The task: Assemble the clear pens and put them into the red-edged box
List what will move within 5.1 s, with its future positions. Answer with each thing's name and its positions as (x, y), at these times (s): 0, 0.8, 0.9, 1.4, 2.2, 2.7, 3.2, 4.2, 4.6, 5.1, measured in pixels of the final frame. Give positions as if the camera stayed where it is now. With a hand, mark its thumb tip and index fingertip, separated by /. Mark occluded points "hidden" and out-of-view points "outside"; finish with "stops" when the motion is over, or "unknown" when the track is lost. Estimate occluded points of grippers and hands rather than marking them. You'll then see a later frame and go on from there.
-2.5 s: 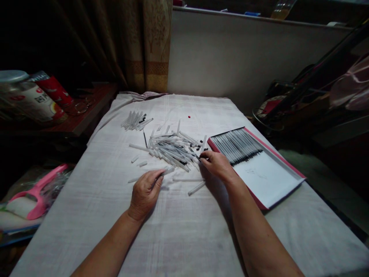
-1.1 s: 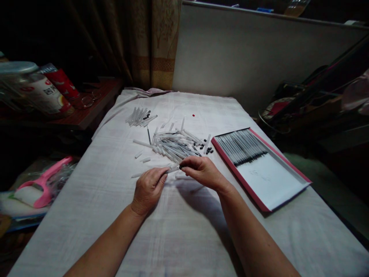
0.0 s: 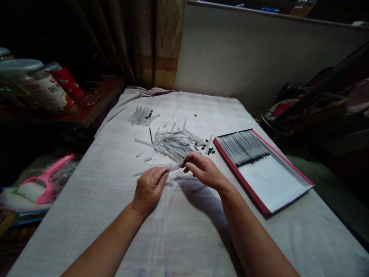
clear pen: (172, 168) (172, 168) (172, 170) (171, 169) (172, 169) (172, 170) (162, 171) (161, 166) (166, 170) (175, 174)
left hand: (167, 175)/(170, 168) (167, 175)/(171, 168) (168, 175)/(172, 169) (167, 174)/(170, 168) (168, 175)/(171, 169) (169, 176)/(171, 170) (164, 172)/(164, 162) (161, 172)/(161, 170) (165, 177)/(165, 172) (169, 181)/(171, 177)
right hand: (185, 165)/(183, 164) (180, 168)/(179, 169) (178, 168)/(181, 172) (181, 168)/(180, 170) (181, 169)/(181, 172) (180, 170)/(181, 172) (190, 152)/(188, 166) (177, 166)/(175, 167) (184, 158)/(182, 152) (184, 166)/(186, 165)

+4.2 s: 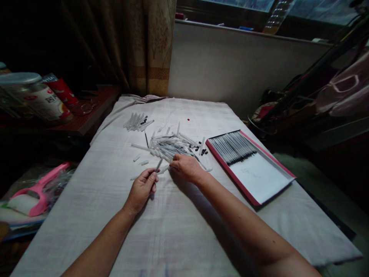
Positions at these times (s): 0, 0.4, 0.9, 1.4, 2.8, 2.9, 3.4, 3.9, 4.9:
clear pen: (157, 168) (163, 172) (171, 175) (171, 177) (218, 148) (218, 148) hidden hidden hidden
clear pen barrel: (202, 145) (202, 145) (202, 145) (202, 145) (202, 145) (202, 145) (202, 146) (198, 148) (157, 167)
left hand: (158, 173)/(158, 172) (162, 178)/(162, 174) (166, 182)/(168, 178) (166, 182)/(169, 180) (165, 180)/(168, 176) (165, 180)/(168, 176) (167, 181)/(169, 177) (166, 181)/(168, 177) (160, 171)/(160, 168)
right hand: (173, 167)/(171, 169) (179, 159)/(177, 154) (179, 166)/(181, 166) (175, 173)/(175, 172) (217, 142)/(217, 143) (216, 142)/(216, 142) (199, 148)/(200, 148) (195, 144)/(197, 141) (189, 165)/(191, 162)

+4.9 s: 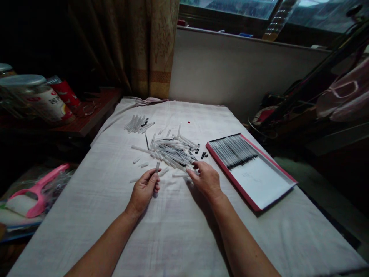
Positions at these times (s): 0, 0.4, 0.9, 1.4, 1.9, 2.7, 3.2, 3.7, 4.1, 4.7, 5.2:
clear pen barrel: (157, 170) (160, 172) (160, 175) (160, 176) (167, 178) (164, 178) (167, 178) (178, 172) (182, 174) (182, 175) (183, 178)
black ink refill: hidden (190, 169) (190, 163) (186, 168) (173, 177) hidden hidden hidden hidden hidden hidden
black pen end plug: hidden hidden hidden hidden hidden (205, 157) (194, 169) (195, 171) (189, 174) (188, 176) (190, 180)
left hand: (160, 174)/(160, 170) (161, 177)/(160, 172) (159, 179)/(162, 175) (159, 179)/(161, 175) (164, 183)/(166, 178) (163, 182)/(165, 177) (164, 183)/(166, 177) (174, 177)/(177, 172) (176, 181)/(180, 175) (176, 181)/(179, 175) (177, 183)/(180, 178)
right hand: (189, 168)/(191, 166) (192, 168)/(191, 167) (206, 160)/(204, 160) (205, 163)/(203, 163) (180, 178)/(174, 174) (207, 158)/(205, 157) (195, 170)/(193, 168) (195, 173)/(192, 170) (190, 175)/(188, 173) (190, 178)/(186, 175) (191, 177)/(189, 185)

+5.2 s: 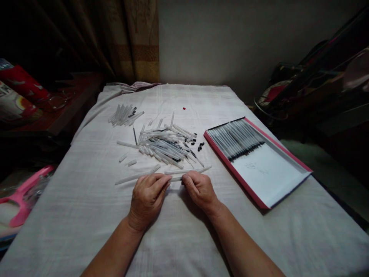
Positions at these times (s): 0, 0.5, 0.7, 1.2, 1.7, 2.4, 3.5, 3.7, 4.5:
clear pen barrel: (173, 179) (173, 179) (172, 179) (172, 178) (172, 179) (172, 180) (183, 166) (179, 165) (163, 174)
left hand: (167, 184)/(171, 178) (166, 184)/(170, 177) (167, 183)/(170, 177) (167, 183)/(169, 177) (167, 183)/(170, 177) (168, 185)/(171, 179) (143, 164)/(143, 158) (139, 163)/(141, 161) (145, 168)/(143, 162)
right hand: (183, 177)/(182, 185) (182, 178)/(179, 177) (182, 179)/(180, 182) (182, 179)/(180, 177) (182, 180)/(180, 180) (179, 182)/(176, 178) (191, 171)/(191, 167) (188, 172)/(185, 166) (177, 180)/(172, 177)

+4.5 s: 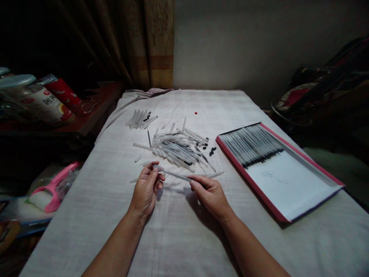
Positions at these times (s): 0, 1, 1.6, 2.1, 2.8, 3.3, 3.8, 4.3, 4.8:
clear pen barrel: (176, 175) (183, 182) (182, 180) (249, 149) (239, 150) hidden hidden hidden hidden
clear pen barrel: (212, 176) (212, 176) (212, 176) (212, 176) (212, 176) (212, 176) (206, 182) (182, 182) (147, 173)
clear pen cap: (158, 168) (170, 181) (169, 178) hidden hidden hidden hidden hidden hidden
left hand: (161, 168)/(157, 163) (175, 183)/(173, 182) (175, 180)/(173, 178) (172, 176)/(170, 169) (171, 176)/(171, 171) (170, 176)/(171, 170) (171, 176)/(172, 171) (176, 181)/(176, 175) (156, 170)/(159, 168)
right hand: (189, 182)/(185, 178) (197, 184)/(190, 182) (195, 183)/(189, 183) (253, 147)/(250, 146) (245, 150)/(244, 150) (214, 160)/(212, 161) (214, 175)/(210, 173) (196, 178)/(193, 177) (210, 164)/(207, 164)

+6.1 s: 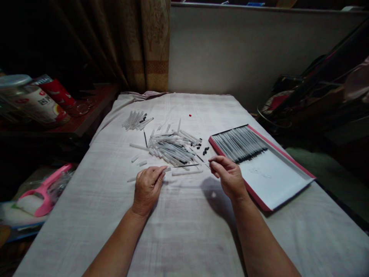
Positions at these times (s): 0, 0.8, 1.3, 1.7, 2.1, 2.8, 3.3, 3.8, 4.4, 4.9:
clear pen barrel: (164, 171) (165, 174) (168, 173) (166, 172) (167, 173) (170, 172) (173, 170) (173, 171) (174, 173) (175, 174)
black ink refill: (191, 165) (187, 169) (173, 173) hidden hidden hidden hidden hidden hidden hidden
black pen end plug: hidden hidden hidden hidden (203, 153) (183, 173) (186, 171) (182, 174) (181, 176) (181, 177)
left hand: (162, 174)/(166, 167) (166, 177)/(170, 170) (169, 178)/(172, 170) (167, 176)/(169, 169) (167, 177)/(170, 170) (168, 177)/(171, 170) (168, 178)/(172, 170) (169, 179)/(174, 171) (171, 180)/(175, 173) (171, 181)/(176, 174)
right hand: (211, 162)/(208, 161) (203, 166)/(200, 164) (177, 181)/(169, 166) (202, 160)/(195, 156) (205, 155)/(202, 152) (182, 174)/(180, 171) (187, 172)/(183, 167) (181, 174)/(182, 172) (181, 176)/(179, 178) (183, 178)/(180, 178)

